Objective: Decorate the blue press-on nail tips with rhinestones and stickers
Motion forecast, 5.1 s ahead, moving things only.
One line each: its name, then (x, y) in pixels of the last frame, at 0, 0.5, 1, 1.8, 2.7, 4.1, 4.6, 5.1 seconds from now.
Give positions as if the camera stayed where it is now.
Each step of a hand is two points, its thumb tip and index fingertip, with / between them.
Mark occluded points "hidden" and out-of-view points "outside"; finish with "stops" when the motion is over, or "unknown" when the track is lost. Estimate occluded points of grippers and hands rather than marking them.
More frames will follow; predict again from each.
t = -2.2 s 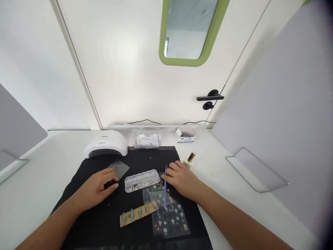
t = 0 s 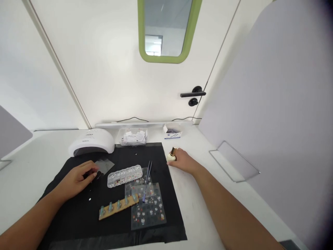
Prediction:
white alcohol pad packet: hidden hidden hidden hidden hidden (109, 194) (107, 205) (104, 208)
left hand: (96, 173)/(98, 171) (96, 178)/(100, 172) (94, 173)/(96, 169) (88, 172)/(90, 168) unknown
right hand: (168, 160)/(168, 155) (174, 159)/(174, 155) unknown

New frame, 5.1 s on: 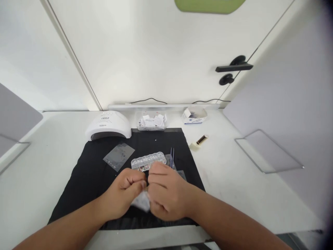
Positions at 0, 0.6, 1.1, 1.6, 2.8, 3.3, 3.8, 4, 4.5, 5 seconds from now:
white alcohol pad packet: (142, 201) (199, 151) (196, 161) (190, 173) (159, 174) (161, 176) stops
torn strip of packet wrapper: hidden (133, 133) (152, 89) (151, 115) hidden hidden hidden hidden hidden hidden
left hand: (143, 176)/(129, 188) (131, 127)/(129, 134) (150, 93)/(150, 92) (156, 114)/(154, 108) (149, 173)/(156, 169) (148, 176)/(159, 174) (147, 174)/(160, 175) (146, 174)/(160, 175) (153, 176)/(159, 177) (154, 182)/(162, 181)
right hand: (150, 196)/(160, 210) (213, 150)/(204, 155) (207, 161)/(204, 164) (205, 173)/(198, 175) (166, 171)/(164, 180) (169, 174)/(164, 179) (168, 174)/(162, 177) stops

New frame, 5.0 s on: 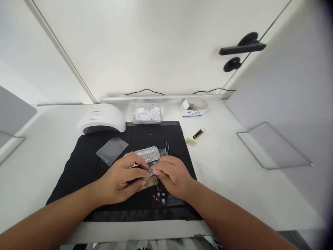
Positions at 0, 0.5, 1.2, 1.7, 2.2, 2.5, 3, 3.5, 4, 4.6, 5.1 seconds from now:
white alcohol pad packet: (151, 173) (151, 187) (155, 178) (155, 144) hidden hidden hidden hidden hidden hidden hidden
small white alcohol wipe: hidden hidden (136, 166) (109, 159) (115, 159) (118, 156) (120, 158) (118, 161) (122, 168) (127, 169) (125, 169)
tan holder strip with blue nail tips: (148, 183) (148, 183) (148, 183) (148, 183) (148, 183) (148, 183) (137, 187) (124, 189) (122, 191) (120, 193) (120, 193)
left hand: (142, 179)/(149, 177) (142, 183)/(146, 189) (132, 166)/(136, 167) (106, 157)/(104, 151) (111, 159)/(112, 162) (115, 156)/(115, 157) (119, 158)/(117, 158) (114, 161)/(114, 163) (120, 167)/(123, 168) (125, 169)/(127, 171) (123, 169)/(123, 172)
right hand: (156, 171)/(151, 173) (149, 174)/(151, 181) (155, 169)/(163, 175) (159, 138)/(163, 147) (154, 117)/(156, 99) (171, 187)/(164, 174) (154, 216)/(150, 185) (138, 205)/(133, 176) unknown

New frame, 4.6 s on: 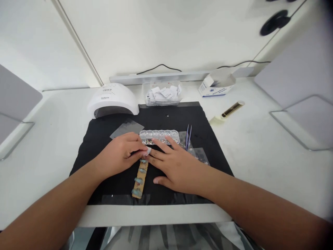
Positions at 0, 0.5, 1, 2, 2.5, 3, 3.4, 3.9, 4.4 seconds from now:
right hand: (152, 180)/(143, 155) (152, 180)/(143, 155) (152, 179)/(143, 154) (154, 178)/(145, 156) (155, 156)/(155, 154) (154, 157)/(154, 156) (154, 168)/(150, 160) (152, 172)/(146, 157) (152, 170)/(145, 155)

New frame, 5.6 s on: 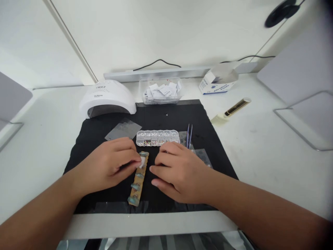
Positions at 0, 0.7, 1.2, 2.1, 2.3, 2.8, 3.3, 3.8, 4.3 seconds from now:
small white alcohol wipe: (142, 162) (144, 164) (141, 164) (138, 164) (140, 172) (142, 174) (143, 174) (142, 174) (140, 175)
left hand: (138, 160)/(140, 163) (142, 164)/(140, 168) (138, 162)/(138, 166) (136, 162)/(135, 168) (138, 170)/(135, 176) (141, 174)/(135, 179) (141, 176)/(137, 181) (140, 174)/(136, 180) (137, 173)/(134, 180)
right hand: (153, 179)/(155, 174) (151, 190)/(141, 169) (150, 190)/(139, 166) (152, 188)/(139, 167) (156, 193)/(144, 171) (155, 206)/(142, 179) (152, 205)/(140, 177) stops

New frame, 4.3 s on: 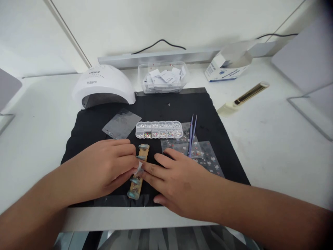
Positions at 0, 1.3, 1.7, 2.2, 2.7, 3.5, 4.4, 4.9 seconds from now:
small white alcohol wipe: (139, 169) (135, 180) (138, 180) (136, 180) (121, 177) (135, 196) (132, 194) (110, 169)
left hand: (136, 167)/(133, 174) (130, 183)/(133, 186) (133, 182)/(136, 185) (130, 182)/(132, 186) (116, 181)/(120, 183) (133, 200)/(137, 199) (127, 196)/(129, 197) (106, 174)/(110, 177)
right hand: (152, 198)/(138, 171) (152, 212)/(134, 184) (149, 219)/(135, 183) (150, 217)/(133, 181) (155, 215)/(138, 185) (153, 224)/(134, 196) (152, 226)/(132, 196) (155, 227)/(133, 198)

